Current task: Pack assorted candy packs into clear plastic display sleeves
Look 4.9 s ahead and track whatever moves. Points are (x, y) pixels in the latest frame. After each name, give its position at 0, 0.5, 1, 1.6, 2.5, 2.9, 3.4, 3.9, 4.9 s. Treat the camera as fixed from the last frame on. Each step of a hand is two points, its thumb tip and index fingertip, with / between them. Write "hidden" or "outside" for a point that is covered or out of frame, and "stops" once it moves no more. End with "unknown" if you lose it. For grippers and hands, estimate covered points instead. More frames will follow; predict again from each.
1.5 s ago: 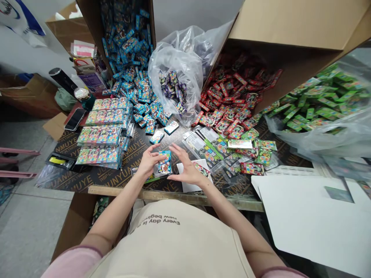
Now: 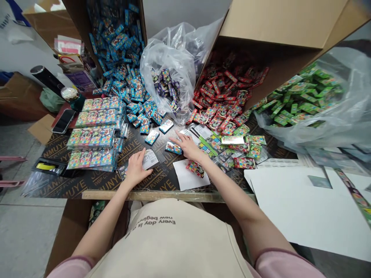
clear display sleeve with printed card: (141, 164) (140, 165) (147, 161) (147, 161) (146, 164) (146, 164) (142, 167) (149, 164) (149, 166)
blue candy pack: (173, 148) (164, 145) (165, 156) hidden hidden hidden hidden hidden hidden
purple candy pack: hidden hidden hidden (176, 108) (161, 148) (159, 146) (157, 157) (171, 156) hidden
left hand: (150, 168)/(146, 148) (148, 169)/(144, 148) (153, 169)/(150, 143) (155, 168)/(155, 145) (154, 147)/(157, 150) (152, 151)/(149, 146) (162, 162)/(162, 151) (156, 172)/(156, 147) (158, 173)/(158, 152)
right hand: (183, 149)/(169, 140) (168, 155)/(162, 136) (168, 166)/(159, 143) (171, 117)/(175, 109) (167, 143)/(164, 141) (164, 152)/(161, 142) (161, 175)/(154, 154) (168, 168)/(168, 149) (184, 124)/(188, 109)

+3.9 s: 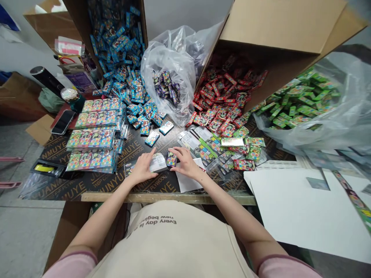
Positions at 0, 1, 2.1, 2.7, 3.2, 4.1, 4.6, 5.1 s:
red candy pack: hidden (191, 120) (173, 152) (169, 155) hidden hidden hidden hidden
handful of green candy packs: hidden hidden hidden hidden hidden (308, 110) (254, 117) (234, 131)
left hand: (156, 174)/(157, 149) (158, 175)/(159, 153) (158, 176)/(156, 152) (159, 169)/(152, 145) (163, 168)/(161, 152) (163, 168)/(165, 151) (164, 168)/(162, 152) (164, 168)/(162, 153)
right hand: (169, 170)/(168, 151) (185, 126)/(189, 111) (171, 161)/(171, 143) (168, 171)/(170, 147) (248, 115)/(259, 104) (289, 115)/(292, 112) (247, 127)/(249, 122) (217, 148)/(218, 138)

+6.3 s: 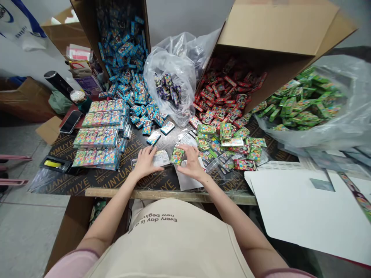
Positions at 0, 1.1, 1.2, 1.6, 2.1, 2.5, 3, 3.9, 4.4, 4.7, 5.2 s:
clear display sleeve with printed card: (152, 161) (151, 154) (153, 155) (164, 169) (163, 171) (163, 170) (164, 172) (165, 172) (167, 175) stops
green candy pack: (177, 156) (159, 143) (157, 137) hidden hidden hidden hidden hidden hidden hidden hidden
left hand: (163, 165)/(160, 151) (157, 166)/(146, 140) (157, 159)/(145, 140) (151, 153)/(157, 156) (155, 149)/(157, 154) (159, 151)/(157, 152) (162, 154)/(160, 154) (163, 159)/(159, 161) (164, 161)/(170, 161) stops
right hand: (177, 164)/(176, 149) (172, 157)/(176, 134) (170, 150)/(174, 131) (165, 147)/(170, 140) (170, 152)/(171, 142) (170, 152)/(169, 152) (169, 151)/(170, 152) (169, 157)/(170, 159) (198, 157)/(197, 156) (200, 160)/(199, 160) (201, 161)/(200, 165)

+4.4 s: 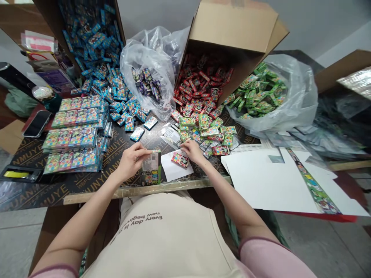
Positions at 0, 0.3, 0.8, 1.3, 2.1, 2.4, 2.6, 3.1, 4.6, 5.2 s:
clear display sleeve with printed card: (151, 167) (152, 168) (151, 167) (149, 167) (148, 167) (142, 165) (140, 162) (143, 157) (136, 167) (131, 163)
left hand: (147, 154)/(153, 153) (148, 155)/(153, 153) (148, 154)/(153, 152) (146, 156)/(145, 157) (144, 154)/(149, 151) (143, 165)/(151, 150) (142, 179)/(154, 165) (149, 157)/(155, 152) (140, 156)/(132, 159) (125, 170)/(127, 165)
right hand: (181, 148)/(180, 147) (183, 151)/(182, 151) (184, 152)/(184, 155) (157, 146)/(162, 147) (163, 141)/(161, 138) (172, 152)/(173, 153) (171, 154)/(172, 154) (175, 151)/(175, 152) (134, 154)/(130, 141) (156, 141)/(157, 140)

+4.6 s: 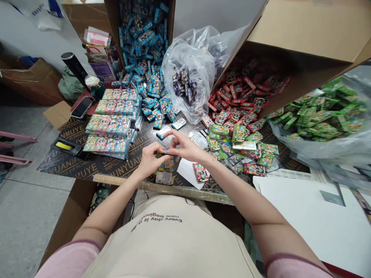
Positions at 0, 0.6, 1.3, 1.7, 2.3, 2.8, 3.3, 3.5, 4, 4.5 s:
clear display sleeve with printed card: (165, 165) (161, 160) (101, 142) (104, 142) stops
clear display sleeve with printed card: hidden hidden hidden hidden hidden (205, 149) (205, 145) (209, 143) (199, 151) (177, 165)
left hand: (171, 155)/(163, 156) (156, 166)/(157, 161) (115, 148)/(116, 142) (155, 164)/(159, 161) (162, 166)/(165, 164) (170, 168)/(172, 166) (166, 166)/(168, 164) (173, 156)/(170, 143) (179, 175)/(192, 160) (178, 172)/(184, 160)
right hand: (167, 152)/(164, 138) (188, 144)/(187, 143) (206, 151)/(204, 149) (224, 138)/(240, 128) (255, 148)/(265, 143) (219, 156)/(217, 153) (211, 152)/(215, 148) (220, 144)/(214, 145) (194, 152)/(199, 143) (178, 166)/(183, 163)

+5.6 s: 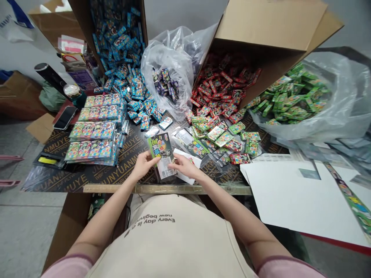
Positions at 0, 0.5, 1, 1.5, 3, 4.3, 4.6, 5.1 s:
clear display sleeve with printed card: (162, 155) (167, 165) (167, 167) (167, 169) (150, 158) (154, 156) (153, 155) (150, 148)
blue candy pack: (152, 131) (152, 131) (152, 131) (152, 131) (167, 153) hidden hidden hidden
left hand: (160, 158)/(160, 157) (160, 147)/(164, 149) (164, 154)/(163, 153) (165, 160)/(164, 160) (156, 168)/(159, 146) (160, 168)/(159, 138) (160, 167)/(154, 135) (161, 156)/(151, 130)
right hand: (166, 165)/(165, 156) (174, 145)/(173, 147) (174, 152)/(173, 150) (177, 159)/(173, 155) (167, 163)/(166, 143) (174, 159)/(168, 134) (166, 163)/(164, 137) (167, 136)/(162, 127)

